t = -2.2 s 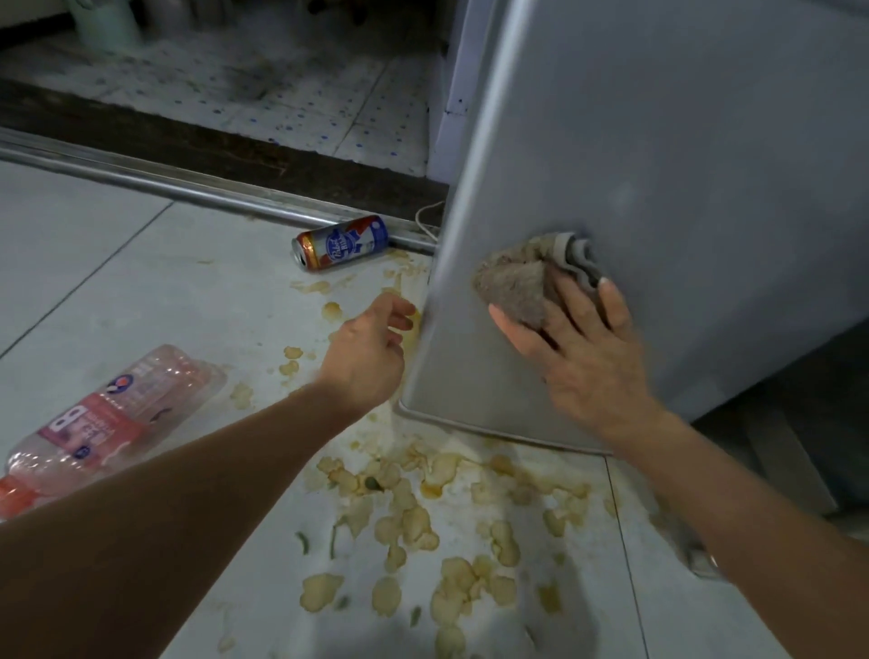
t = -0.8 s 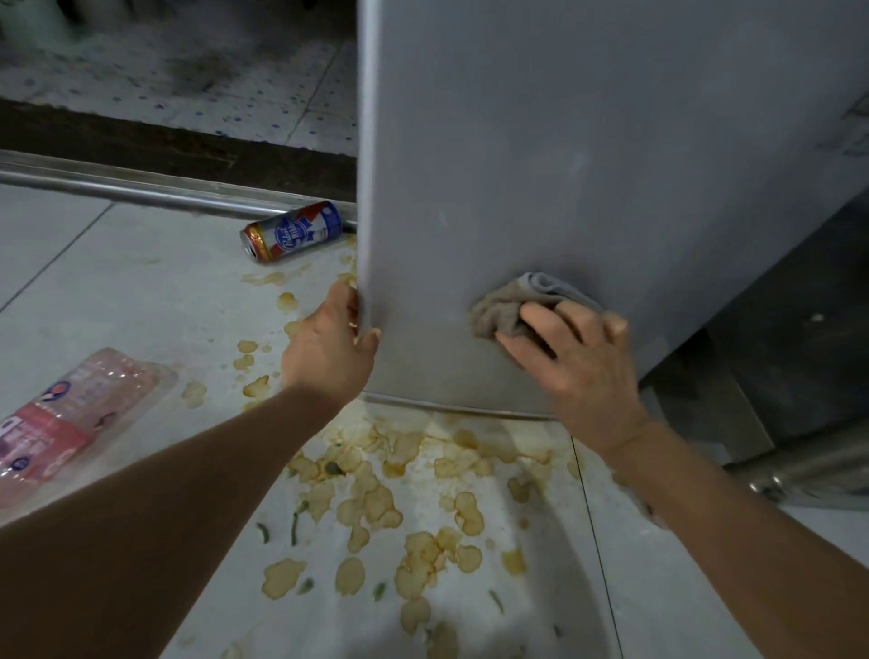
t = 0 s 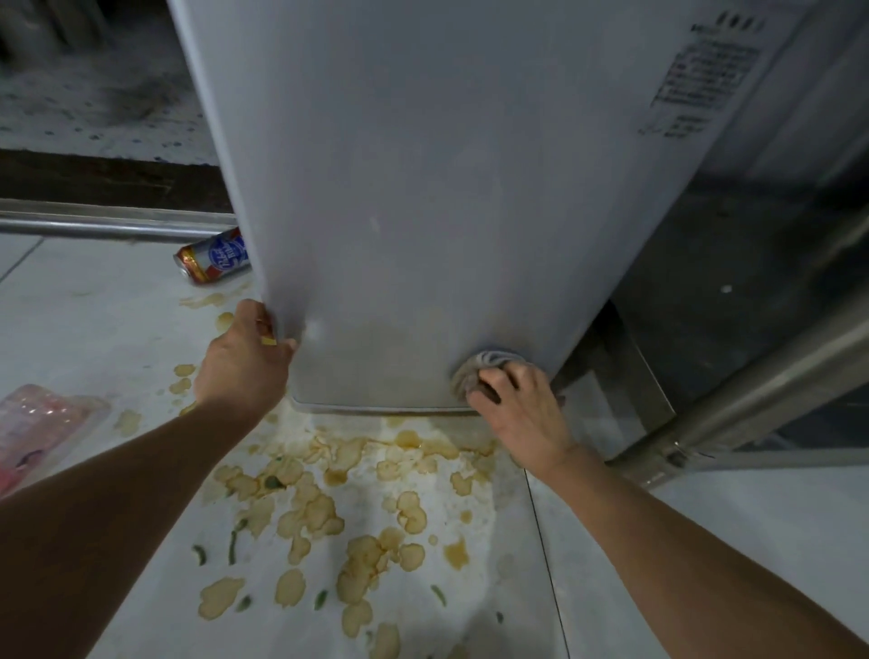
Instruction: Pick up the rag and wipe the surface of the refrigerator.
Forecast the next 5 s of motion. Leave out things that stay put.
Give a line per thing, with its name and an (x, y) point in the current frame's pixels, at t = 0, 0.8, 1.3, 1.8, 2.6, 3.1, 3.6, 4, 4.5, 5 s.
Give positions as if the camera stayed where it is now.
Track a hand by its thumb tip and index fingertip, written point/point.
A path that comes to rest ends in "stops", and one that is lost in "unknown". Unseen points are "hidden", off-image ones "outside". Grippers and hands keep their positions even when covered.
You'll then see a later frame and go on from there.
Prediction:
gray-brown rag: (486, 372) (554, 319) (457, 246) (474, 362) (573, 341) (540, 374) (500, 407) (413, 396) (484, 420) (369, 405)
left hand: (290, 332)/(272, 320) (289, 333)/(272, 325) (286, 319)/(275, 313) (287, 331)/(269, 300) (293, 345)/(273, 316) (303, 345)/(283, 338) (303, 345)/(284, 341) (304, 345)/(285, 340) (304, 345)/(285, 341) (271, 346)/(283, 345)
right hand: (494, 403)/(475, 390) (534, 343)/(564, 315) (462, 291)/(442, 244) (478, 395)/(462, 368) (559, 343)/(614, 315) (541, 362)/(592, 339) (527, 389)/(552, 384) (425, 397)/(465, 405) (511, 397)/(553, 394) (388, 402)/(423, 412)

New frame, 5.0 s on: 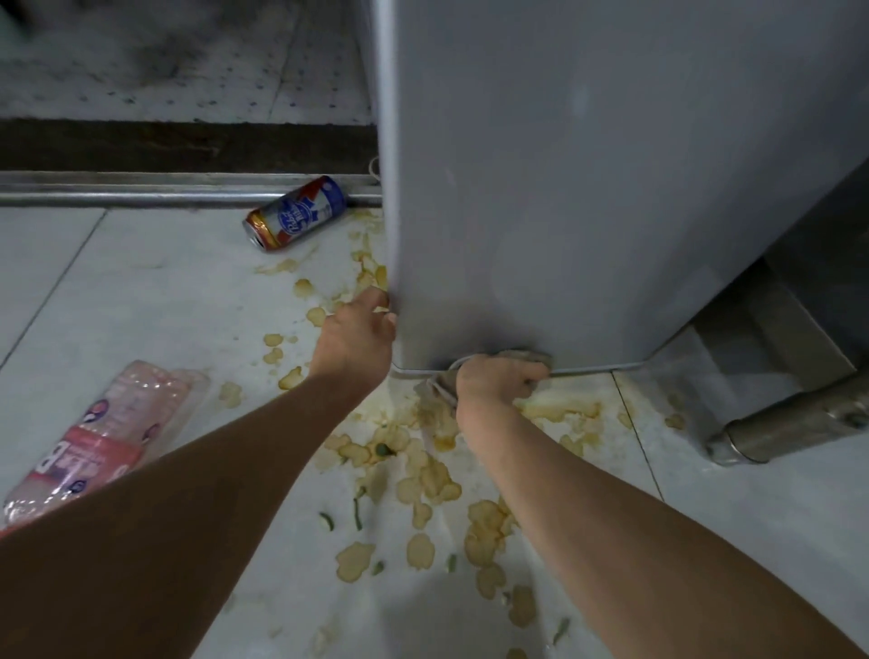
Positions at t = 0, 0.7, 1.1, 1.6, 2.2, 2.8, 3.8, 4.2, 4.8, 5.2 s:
gray-brown rag: (468, 370) (362, 381) (396, 427) (641, 404) (611, 370) (637, 329) (868, 49) outside outside outside
left hand: (383, 312)/(391, 310) (298, 338)/(334, 306) (308, 336)/(337, 302) (638, 316)/(692, 242) (652, 277)/(720, 238) (689, 271)/(740, 231) outside unknown
right hand: (491, 366)/(525, 375) (375, 368)/(424, 370) (389, 405)/(398, 381) (703, 385)/(717, 372) (657, 359)/(681, 323) (697, 317)/(705, 278) outside outside unknown

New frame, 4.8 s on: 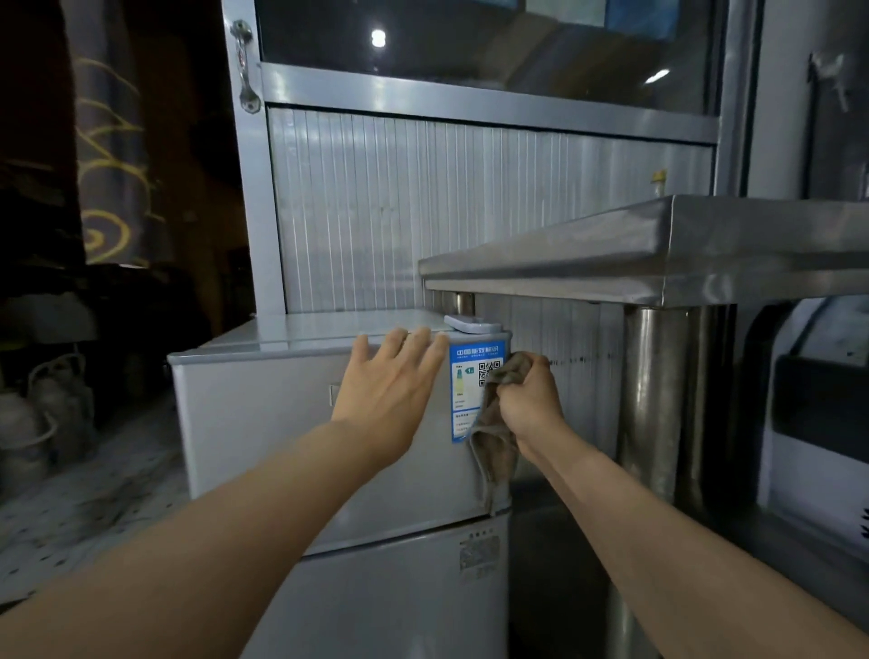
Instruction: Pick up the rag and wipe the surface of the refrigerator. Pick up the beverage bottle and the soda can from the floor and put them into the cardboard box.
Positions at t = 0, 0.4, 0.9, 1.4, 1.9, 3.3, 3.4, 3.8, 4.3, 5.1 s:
gray-brown rag: (494, 424) (494, 388) (506, 412) (425, 349) (347, 304) (337, 322) stops
left hand: (410, 400)/(442, 320) (421, 410)/(443, 324) (410, 408)/(435, 320) (284, 245)/(298, 197) (185, 183)/(200, 168) unknown
right hand: (504, 375)/(508, 362) (507, 348)/(505, 320) (507, 356)/(492, 318) (392, 218)/(414, 204) (301, 186)/(338, 196) unknown

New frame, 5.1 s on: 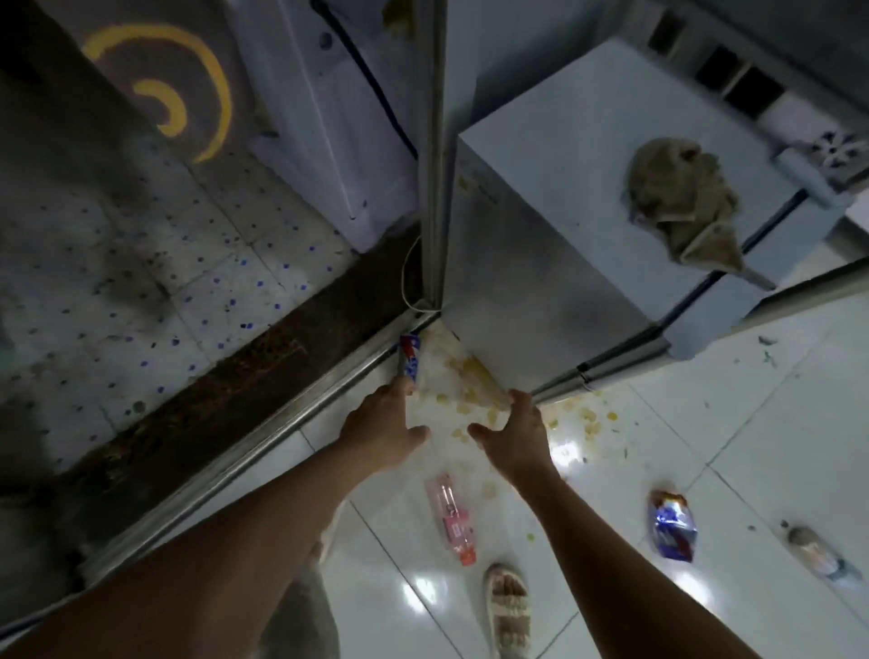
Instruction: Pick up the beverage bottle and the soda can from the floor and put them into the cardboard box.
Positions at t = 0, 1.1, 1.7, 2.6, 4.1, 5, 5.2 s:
blue, red and silver soda can: (409, 359) (410, 357) (428, 429) (505, 501) hidden hidden hidden
pink plastic beverage bottle: (455, 519) (455, 519) (453, 512) (520, 569) hidden hidden hidden
left hand: (428, 425)/(409, 376) (418, 381)/(397, 355) (418, 457)/(415, 420) (480, 529)/(494, 477) unknown
right hand: (468, 423)/(510, 389) (419, 429)/(449, 423) (438, 511)/(470, 502) (508, 581)/(542, 596) unknown

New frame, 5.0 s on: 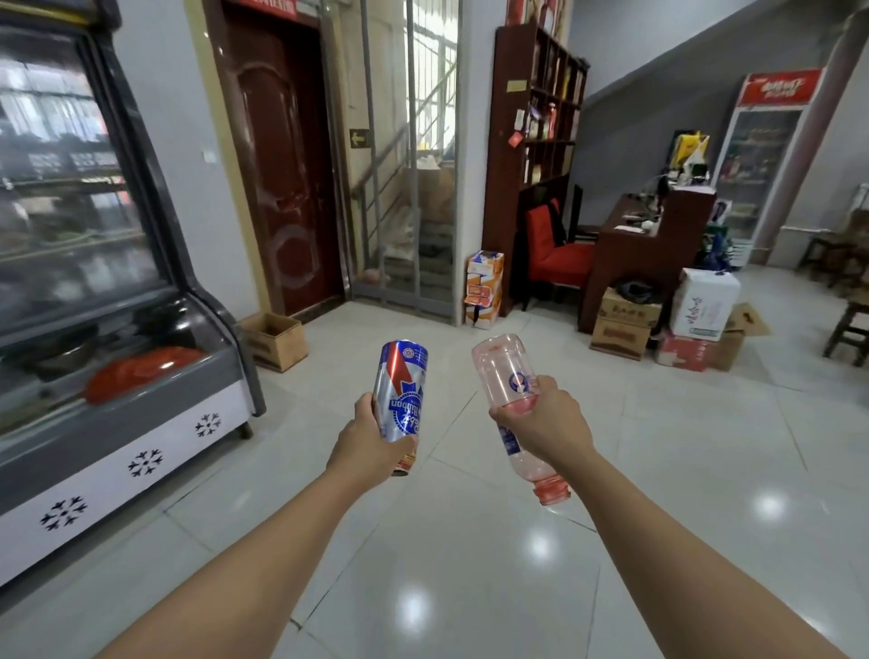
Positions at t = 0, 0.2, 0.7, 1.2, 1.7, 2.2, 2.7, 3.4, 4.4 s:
blue, red and silver soda can: (399, 401) (427, 347) (437, 281) (424, 244) (408, 224) (387, 212) (366, 205) (316, 206) (265, 240)
pink plastic beverage bottle: (519, 414) (525, 349) (504, 278) (475, 240) (447, 219) (421, 208) (392, 201) (336, 200) (266, 228)
left hand: (415, 432)/(376, 393) (444, 369)/(406, 343) (449, 294)/(422, 280) (436, 253)/(416, 244) (419, 230)/(401, 224) (397, 216)/(380, 214) (376, 209)/(362, 208) (325, 208)/(313, 208) (272, 239)/(265, 244)
right hand: (490, 406)/(526, 387) (502, 343)/(528, 331) (490, 276)/(504, 270) (464, 238)/(474, 235) (438, 218)/(446, 216) (413, 207)/(420, 204) (385, 200)/(390, 198) (331, 199)/(333, 199) (263, 229)/(258, 230)

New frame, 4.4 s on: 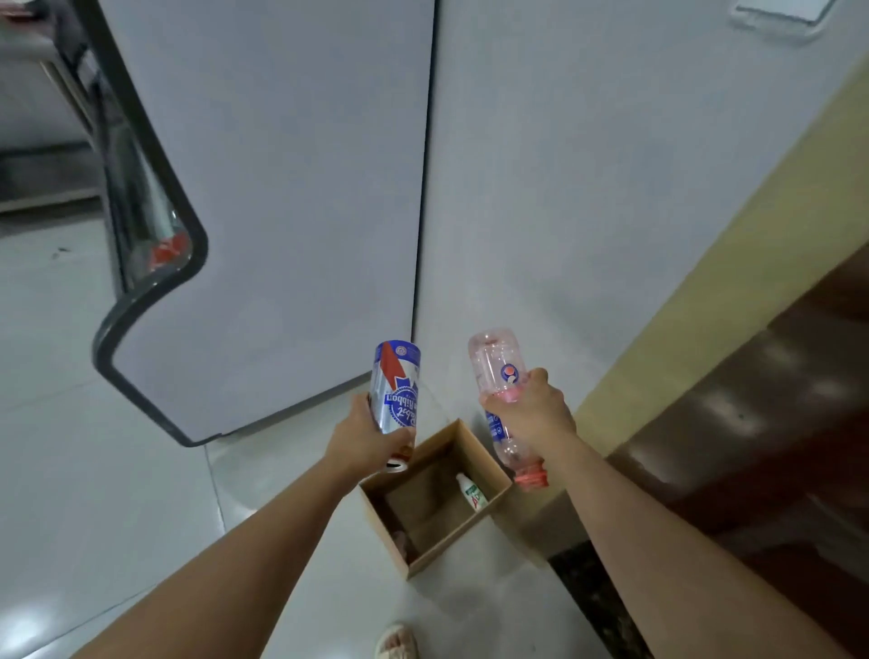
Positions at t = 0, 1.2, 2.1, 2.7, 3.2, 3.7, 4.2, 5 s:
blue, red and silver soda can: (395, 399) (422, 492) (424, 512) (424, 512) (424, 512) hidden hidden hidden
pink plastic beverage bottle: (506, 405) (454, 473) (440, 498) (440, 498) (440, 498) hidden hidden hidden
left hand: (415, 431)/(377, 399) (437, 496)/(408, 497) (430, 500)/(401, 496) (404, 444)/(370, 437) (325, 415)/(268, 421) outside outside outside
right hand: (483, 393)/(523, 384) (440, 471)/(455, 463) (440, 490)/(452, 468) (435, 443)/(447, 416) (370, 402)/(380, 351) (40, 484)/(89, 378) outside outside

